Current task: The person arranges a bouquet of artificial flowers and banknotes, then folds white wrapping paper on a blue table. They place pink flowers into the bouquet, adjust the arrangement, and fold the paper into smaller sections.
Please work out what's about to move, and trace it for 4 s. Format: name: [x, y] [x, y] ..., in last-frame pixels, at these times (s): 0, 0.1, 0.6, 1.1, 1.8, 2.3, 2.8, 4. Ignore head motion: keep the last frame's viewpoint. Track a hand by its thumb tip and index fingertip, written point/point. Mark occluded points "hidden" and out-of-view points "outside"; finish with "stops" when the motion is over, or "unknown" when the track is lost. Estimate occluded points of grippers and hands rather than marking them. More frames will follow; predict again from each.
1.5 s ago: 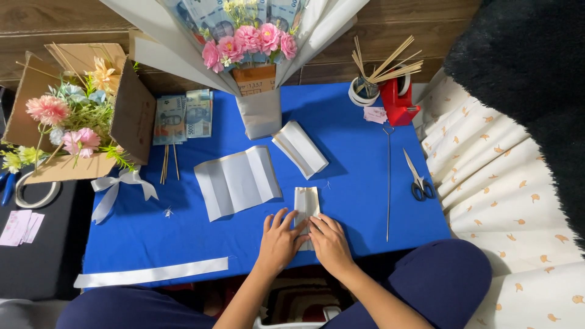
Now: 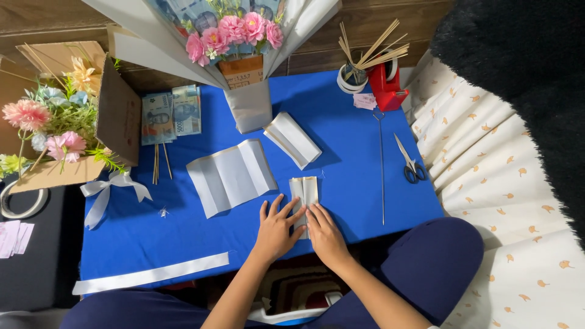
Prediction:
left hand: [304, 227]/[305, 207] [303, 227]/[305, 206] [304, 228]/[306, 206] [303, 228]/[305, 209] [308, 223]/[303, 205] [308, 223]/[305, 204] [308, 223]/[305, 204] [299, 203]/[304, 197]
right hand: [309, 224]/[306, 211] [309, 224]/[306, 212] [308, 224]/[306, 213] [310, 225]/[306, 217] [310, 233]/[308, 218] [308, 234]/[309, 218] [308, 236]/[307, 218] [305, 239]/[308, 224]

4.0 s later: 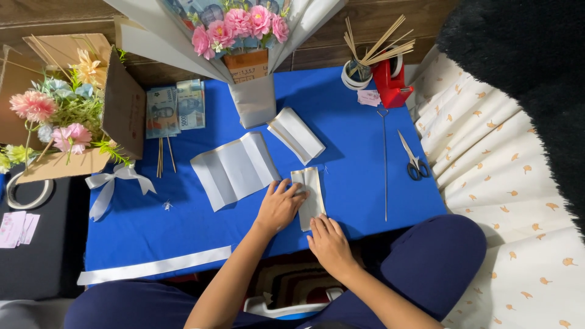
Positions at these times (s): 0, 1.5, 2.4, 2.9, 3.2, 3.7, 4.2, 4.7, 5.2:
left hand: [303, 199]/[308, 193] [312, 217]/[306, 198] [307, 216]/[307, 202] [312, 218]/[307, 202] [313, 219]/[307, 202] [312, 220]/[308, 201] [313, 220]/[309, 199] [317, 217]/[311, 196] [318, 217]/[311, 196]
right hand: [308, 235]/[311, 219] [315, 231]/[314, 217] [317, 220]/[311, 207] [317, 220]/[310, 207] [316, 220]/[310, 208] [322, 225]/[314, 216] [336, 216]/[331, 210] [393, 127]/[395, 119] [415, 84]/[407, 84]

